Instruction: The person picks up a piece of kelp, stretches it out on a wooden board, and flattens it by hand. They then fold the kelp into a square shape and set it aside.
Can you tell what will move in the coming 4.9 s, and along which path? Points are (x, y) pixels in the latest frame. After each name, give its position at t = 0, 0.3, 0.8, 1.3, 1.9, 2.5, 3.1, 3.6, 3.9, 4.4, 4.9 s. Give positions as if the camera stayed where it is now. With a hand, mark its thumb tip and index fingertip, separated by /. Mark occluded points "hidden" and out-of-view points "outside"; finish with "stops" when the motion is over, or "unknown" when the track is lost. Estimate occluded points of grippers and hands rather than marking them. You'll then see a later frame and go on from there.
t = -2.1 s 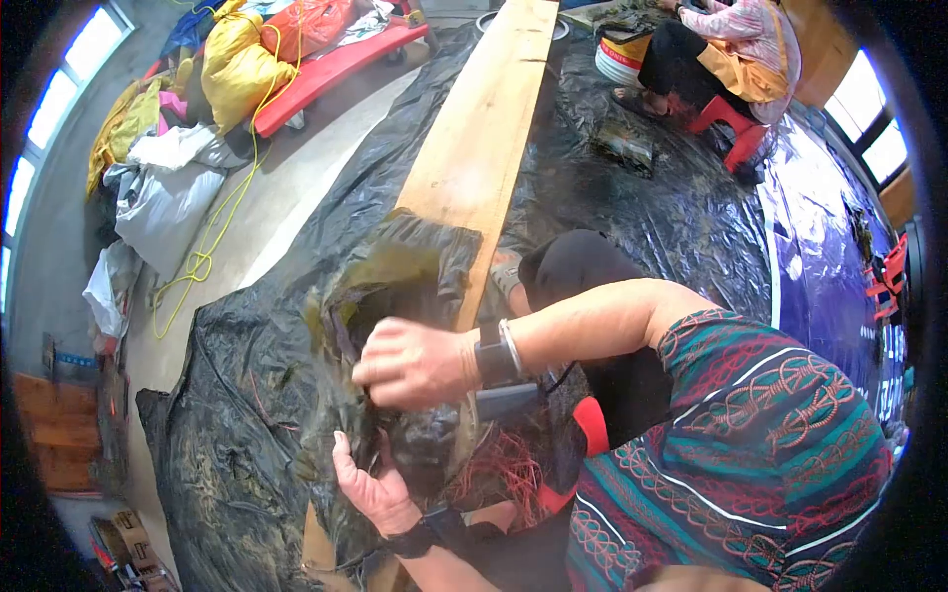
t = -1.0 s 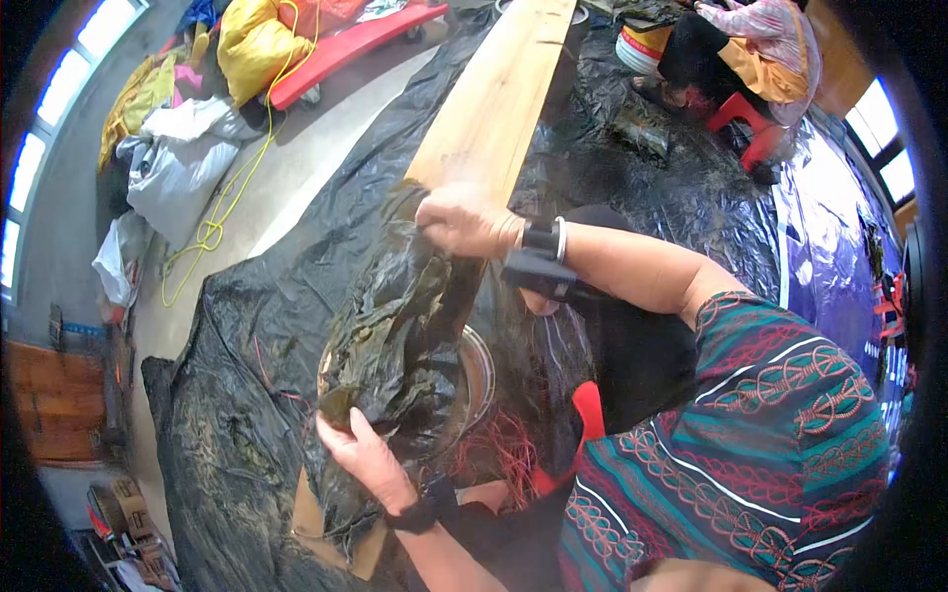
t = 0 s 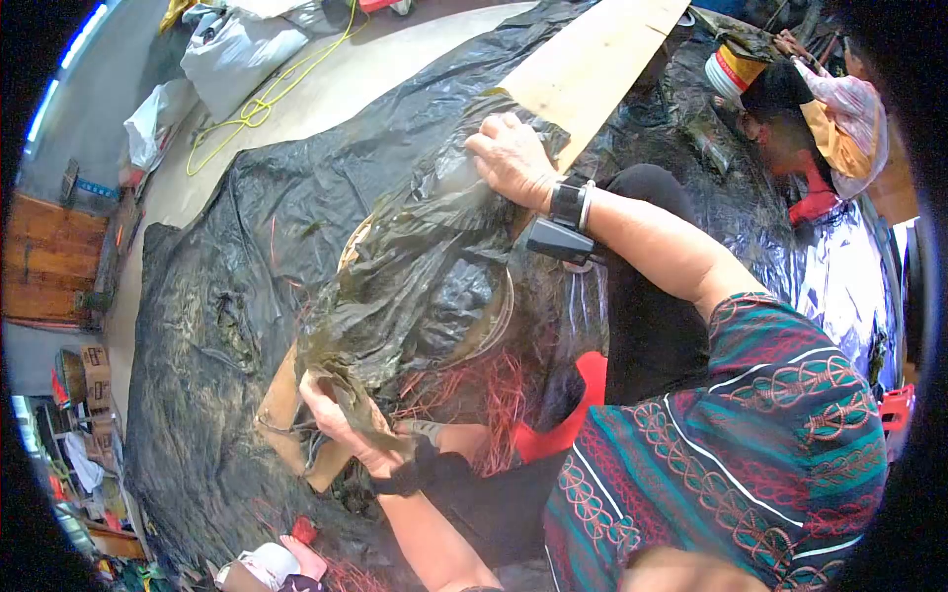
dark green kelp sheet: (419, 263) (425, 254) (429, 263) (409, 270) (399, 247) (436, 237) (476, 197) (486, 177) (480, 183) (489, 177) (476, 203)
left hand: (336, 374)/(320, 363) (277, 398)/(265, 391) (351, 362)/(309, 349) (315, 356)/(306, 353) (255, 384)/(253, 356) (257, 404)/(269, 391) (521, 242)/(523, 206) (473, 207)/(459, 176) (477, 209)/(456, 181) (531, 206)/(506, 172) (532, 207)/(525, 188)
right hand: (477, 160)/(478, 151) (479, 158)/(480, 151) (427, 224)/(424, 193) (407, 184)/(408, 176) (449, 192)/(444, 183) (451, 311)/(445, 299) (503, 110)/(500, 109) (532, 148)/(527, 143) (544, 158)/(541, 151) (517, 137)/(511, 127) (496, 120)/(489, 122)

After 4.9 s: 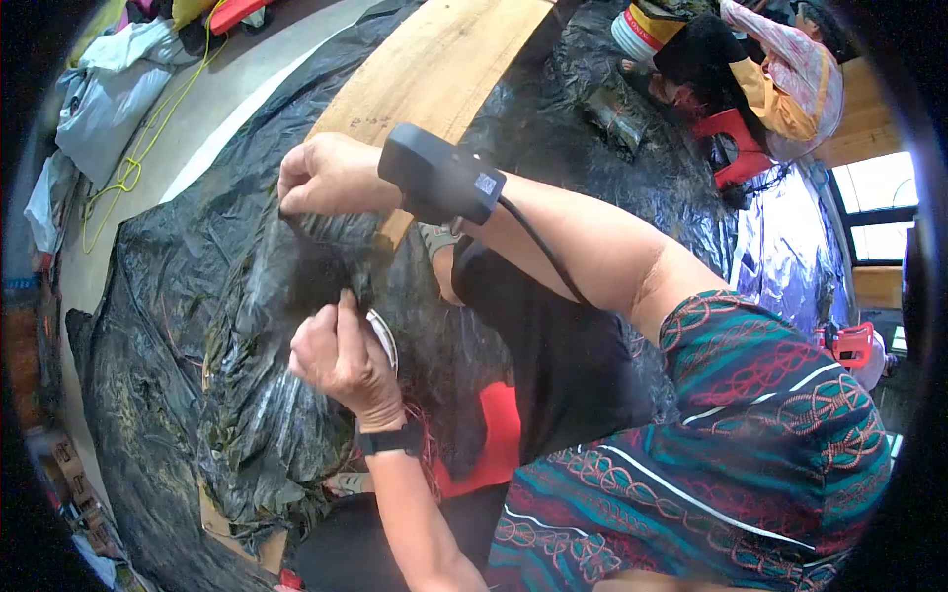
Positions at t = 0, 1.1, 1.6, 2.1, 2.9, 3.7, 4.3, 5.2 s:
dark green kelp sheet: (289, 333) (283, 317) (283, 314) (289, 315) (282, 331) (265, 383) (266, 397) (280, 350)
left hand: (359, 312)/(346, 291) (346, 350)/(315, 323) (261, 449)/(225, 446) (259, 449)/(224, 447) (259, 451)/(225, 448) (239, 518)/(217, 521) (240, 506)/(233, 499) (292, 400)/(236, 381)
right hand: (292, 208)/(291, 205) (312, 230)/(324, 222) (323, 188)/(331, 181) (350, 169)/(365, 157) (268, 266)/(254, 217) (286, 241)/(277, 188) (303, 215)/(290, 170) (297, 224)/(288, 174)

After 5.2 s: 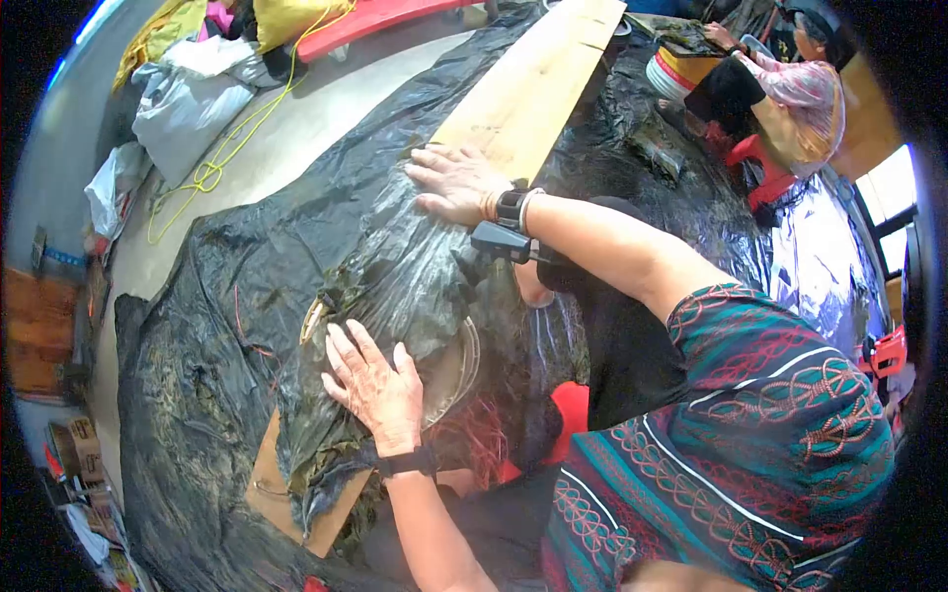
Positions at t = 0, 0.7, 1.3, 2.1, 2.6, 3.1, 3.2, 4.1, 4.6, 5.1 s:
dark green kelp sheet: (393, 303) (389, 301) (343, 384) (374, 336) (412, 290) (421, 287) (414, 285) (382, 319) (392, 300) (400, 295)
left hand: (396, 348)/(349, 323) (407, 354)/(347, 328) (289, 479)/(283, 481) (288, 462)/(284, 452) (327, 405)/(314, 396) (372, 397)/(356, 376) (367, 394)/(347, 373) (378, 400)/(350, 370) (388, 399)/(350, 370) (382, 371)/(360, 339)
right hand: (419, 204)/(411, 168) (410, 312)/(383, 266) (342, 467)/(298, 433) (349, 478)/(307, 431) (362, 459)/(311, 421) (363, 350)/(371, 359) (361, 360)/(365, 361) (326, 307)/(323, 274) (385, 297)/(395, 290) (385, 278)/(392, 285)

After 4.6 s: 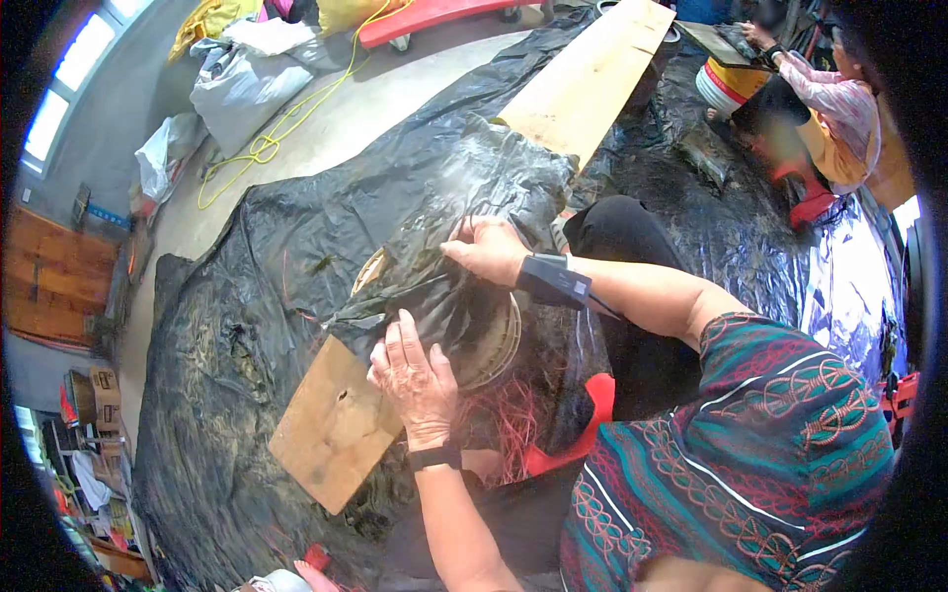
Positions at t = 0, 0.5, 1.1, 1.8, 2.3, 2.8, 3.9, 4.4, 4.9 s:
dark green kelp sheet: (452, 252) (460, 248) (452, 252) (459, 246) (469, 239) (465, 241) (450, 264) (431, 295) (435, 247)
left hand: (435, 349)/(404, 313) (434, 321)/(417, 285) (442, 318)/(401, 284) (445, 320)/(394, 286) unknown
right hand: (446, 249)/(454, 246) (448, 231)/(452, 241) (458, 211)/(463, 252) (451, 288)/(438, 276) (437, 275)/(420, 260) (443, 279)/(445, 267) (443, 368)/(406, 286) (445, 411)/(389, 356) (445, 302)/(450, 318)

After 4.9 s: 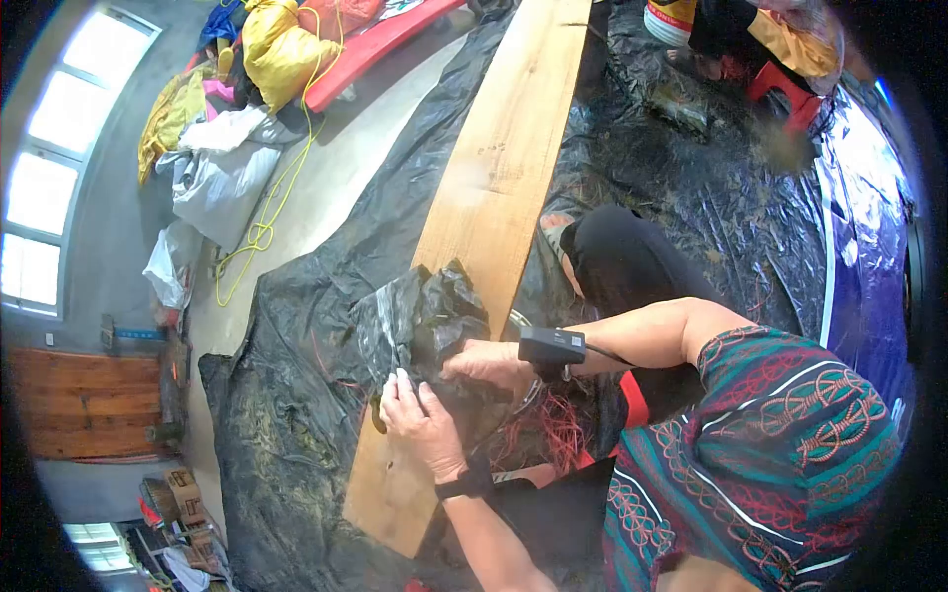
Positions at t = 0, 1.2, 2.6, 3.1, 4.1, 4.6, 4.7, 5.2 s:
dark green kelp sheet: (422, 329) (422, 355) (416, 367) (422, 372) (432, 364) (423, 367) stops
left hand: (422, 386)/(396, 369) (461, 389)/(424, 374) (426, 413)/(432, 435) (408, 427)/(419, 439) (422, 424)/(405, 419) (428, 424)/(398, 410) stops
right hand: (445, 377)/(456, 386) (418, 304)/(412, 275) (450, 366)/(454, 356) (458, 357)/(459, 347) (442, 321)/(440, 312) (420, 351)/(431, 340) (421, 348)/(430, 339) (424, 330)/(428, 320)

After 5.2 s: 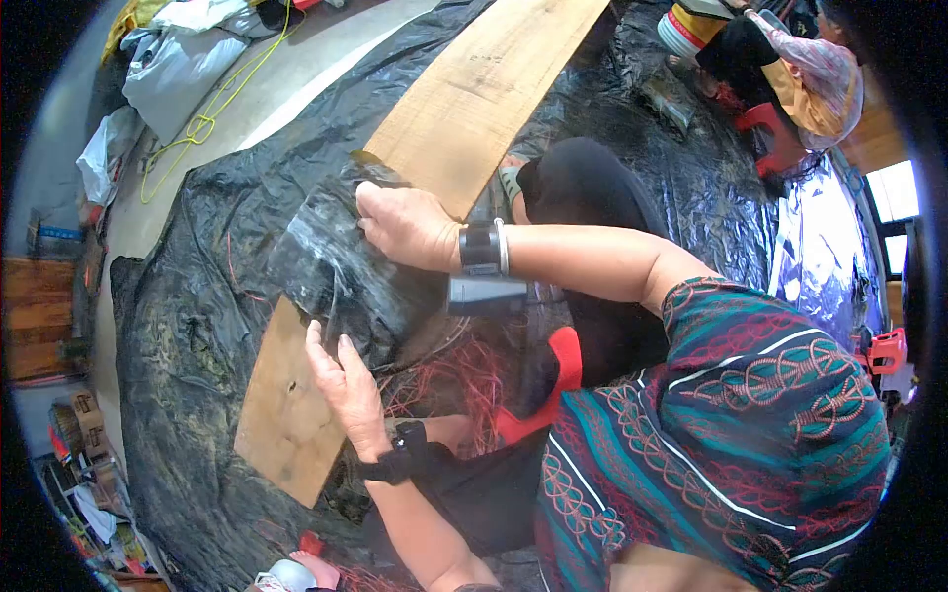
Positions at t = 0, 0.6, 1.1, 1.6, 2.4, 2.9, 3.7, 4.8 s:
left hand: (341, 338)/(316, 320) (380, 342)/(331, 317) (360, 339)/(340, 318) (369, 349)/(359, 336) (383, 349)/(375, 351) (338, 313)/(349, 328) (305, 317)/(283, 318) (348, 303)/(318, 275)
right hand: (366, 224)/(374, 213) (417, 302)/(425, 282) (405, 283)/(411, 269) (412, 274)/(414, 258) (442, 290)/(442, 274) (346, 238)/(362, 218) (372, 224)/(377, 214) (342, 249)/(328, 202)

